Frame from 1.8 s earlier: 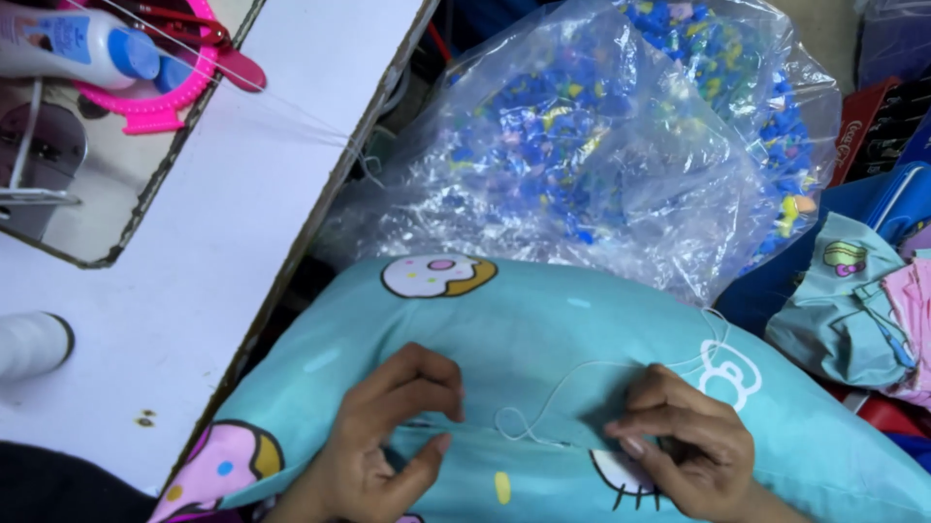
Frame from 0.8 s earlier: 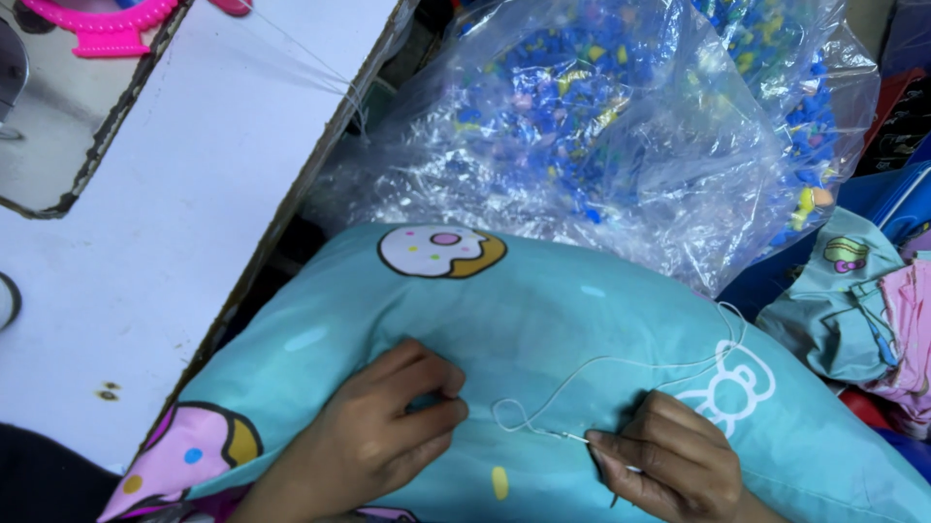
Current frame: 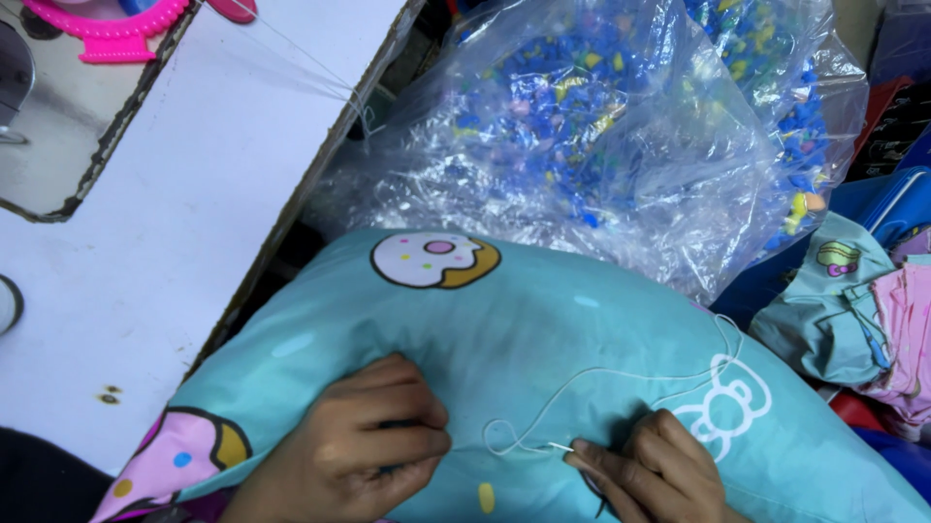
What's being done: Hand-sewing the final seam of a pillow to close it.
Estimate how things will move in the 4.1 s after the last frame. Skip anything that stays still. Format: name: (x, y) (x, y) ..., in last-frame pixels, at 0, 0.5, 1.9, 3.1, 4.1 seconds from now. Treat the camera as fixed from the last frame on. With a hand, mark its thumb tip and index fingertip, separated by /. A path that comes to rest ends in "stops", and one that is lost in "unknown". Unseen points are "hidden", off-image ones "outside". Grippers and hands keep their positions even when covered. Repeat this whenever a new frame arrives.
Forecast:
teal Hello Kitty pillow: (516, 385) (515, 386) (523, 396) (552, 417) (556, 406)
sewing needle with white thread: (563, 447) (555, 462) (529, 479) (557, 463) (571, 464)
left hand: (453, 447)/(448, 450) (444, 448)/(439, 457) (452, 440)/(440, 448) (534, 507)/(553, 419) outside/(576, 481)
right hand: (572, 459)/(576, 433) (564, 469)/(567, 455) (536, 476)/(548, 469) (581, 462)/(570, 461) (590, 454)/(583, 462)

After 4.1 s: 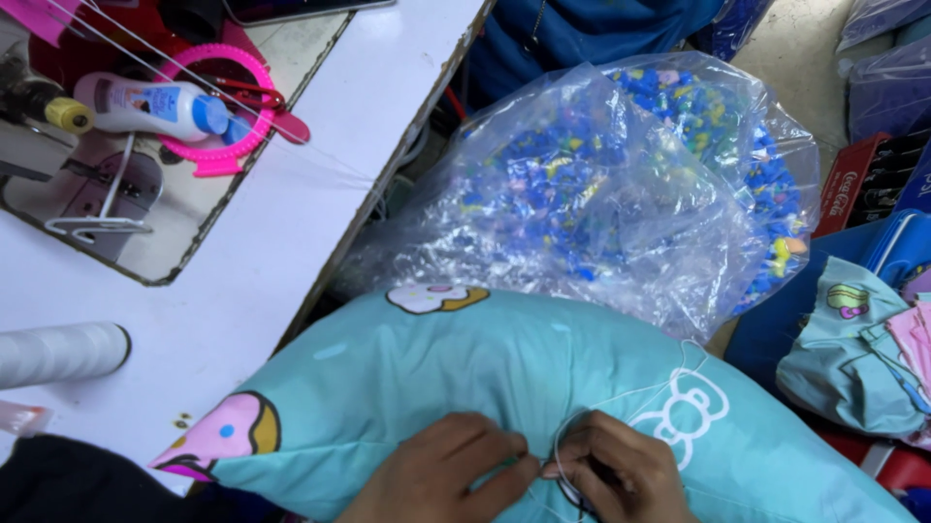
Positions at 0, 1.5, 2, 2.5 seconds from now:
sewing needle with white thread: (544, 466) hidden hidden (348, 503)
right hand: (557, 454)/(556, 467) (628, 438)/(636, 453) (624, 441)/(624, 454) (538, 462)/(537, 432)

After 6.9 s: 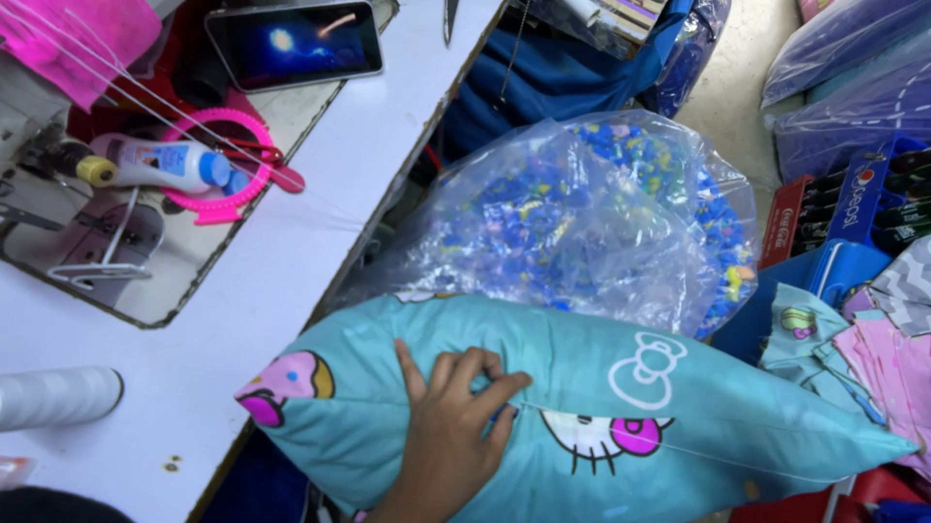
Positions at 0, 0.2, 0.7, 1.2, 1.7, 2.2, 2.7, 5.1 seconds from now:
teal Hello Kitty pillow: (545, 410) (554, 406) (567, 422) (550, 425) (544, 429) (530, 431) (518, 416) (516, 409)
sewing needle with white thread: hidden (638, 348) (706, 396) (697, 422) (699, 449) (641, 443) (554, 457) hidden
left hand: (506, 405)/(528, 385) (513, 407)/(530, 411) (557, 491)/(552, 497) (513, 479)/(518, 469) (505, 464)/(480, 490) (488, 466)/(488, 476) (479, 434)/(482, 459) (463, 409)/(468, 425)
right hand: (837, 412)/(851, 414) (649, 352)/(640, 360) (701, 406)/(697, 415) (712, 421)/(709, 425) (723, 435)/(715, 438) (651, 442)/(627, 437) (568, 458)/(560, 454) unknown

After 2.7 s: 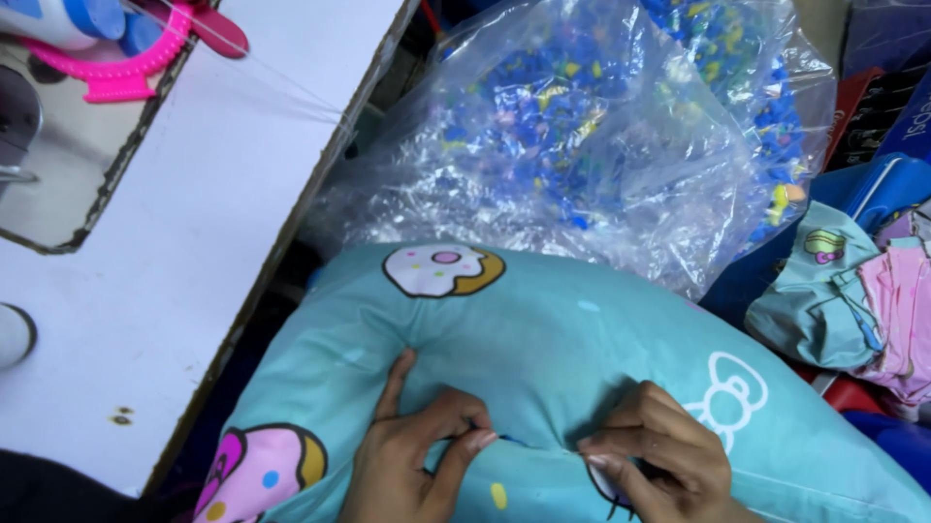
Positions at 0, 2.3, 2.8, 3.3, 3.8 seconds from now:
teal Hello Kitty pillow: (531, 392) (537, 408) (542, 420) (573, 386) (619, 363)
sewing needle with white thread: (573, 447) hidden (666, 322) hidden hidden
left hand: (483, 417)/(483, 436) (467, 405)/(471, 421) (436, 382)/(446, 389) (458, 374)/(465, 376) (549, 353)/(522, 369)

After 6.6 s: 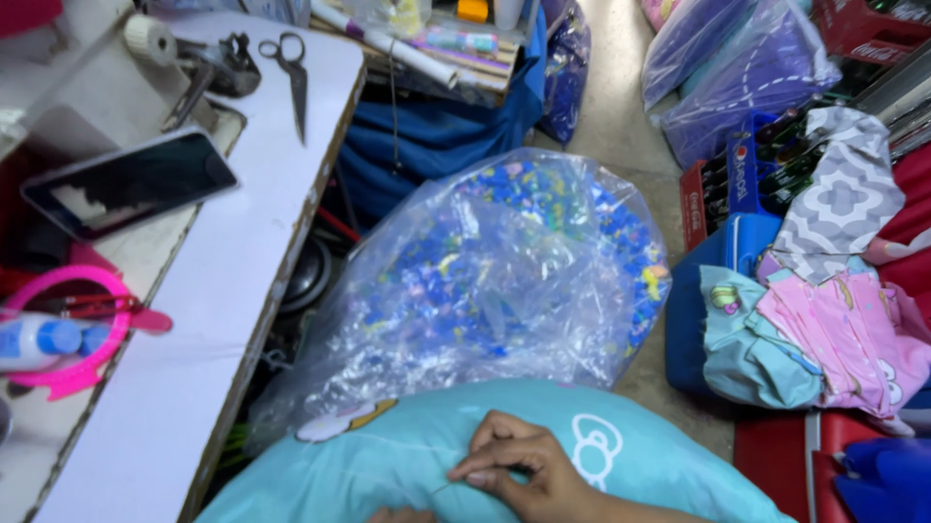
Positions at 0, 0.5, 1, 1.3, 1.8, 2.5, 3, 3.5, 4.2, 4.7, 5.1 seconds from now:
teal Hello Kitty pillow: hidden (451, 508) (453, 516) (444, 512) (450, 505) (439, 504) (428, 502) (425, 503) stops
sewing needle with white thread: (442, 487) (460, 490) outside outside outside (457, 520) (456, 522) outside outside outside outside
right hand: (466, 473)/(451, 466) (478, 479)/(467, 472) (476, 514)/outside (484, 516)/outside (491, 496)/(481, 500) (483, 496)/(474, 505) (483, 499)/(469, 505) outside/(474, 522) outside outside outside/(477, 522)

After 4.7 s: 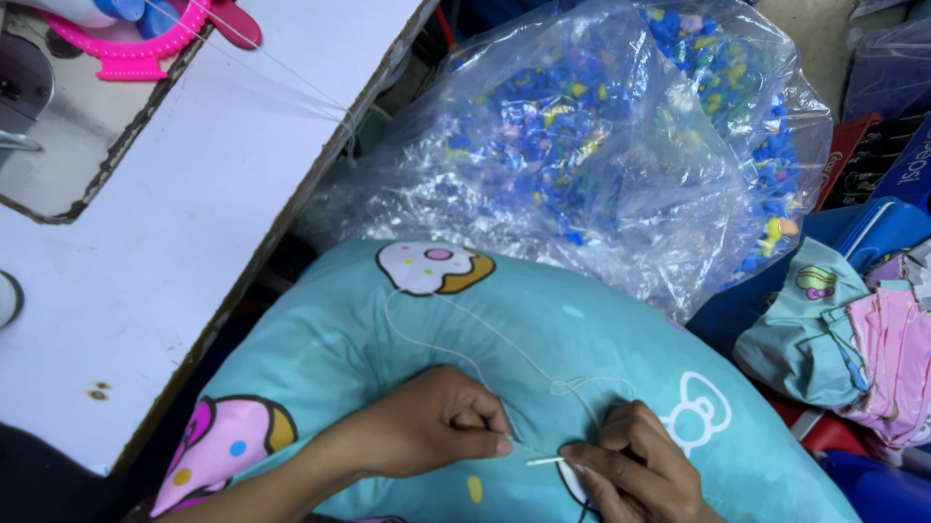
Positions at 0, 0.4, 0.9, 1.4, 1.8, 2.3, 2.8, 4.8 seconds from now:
teal Hello Kitty pillow: (502, 389) (502, 390) (501, 390) (500, 390) (499, 391) (500, 391) (502, 392) (516, 405)
sewing needle with white thread: (547, 461) (545, 450) (543, 450) (539, 451) (534, 446) (538, 451) (528, 460) hidden
left hand: (512, 449)/(497, 460) (512, 448)/(496, 459) (511, 447)/(496, 458) (513, 448)/(492, 459) (514, 448)/(495, 458) (512, 446)/(505, 452) (512, 450)/(511, 455) (502, 440)/(491, 435)
right hand: (572, 461)/(567, 444) (572, 451)/(567, 437) (574, 457)/(566, 437) (575, 454)/(560, 439) (567, 450)/(552, 436) (566, 457)/(555, 441) (544, 467)/(542, 455) unknown

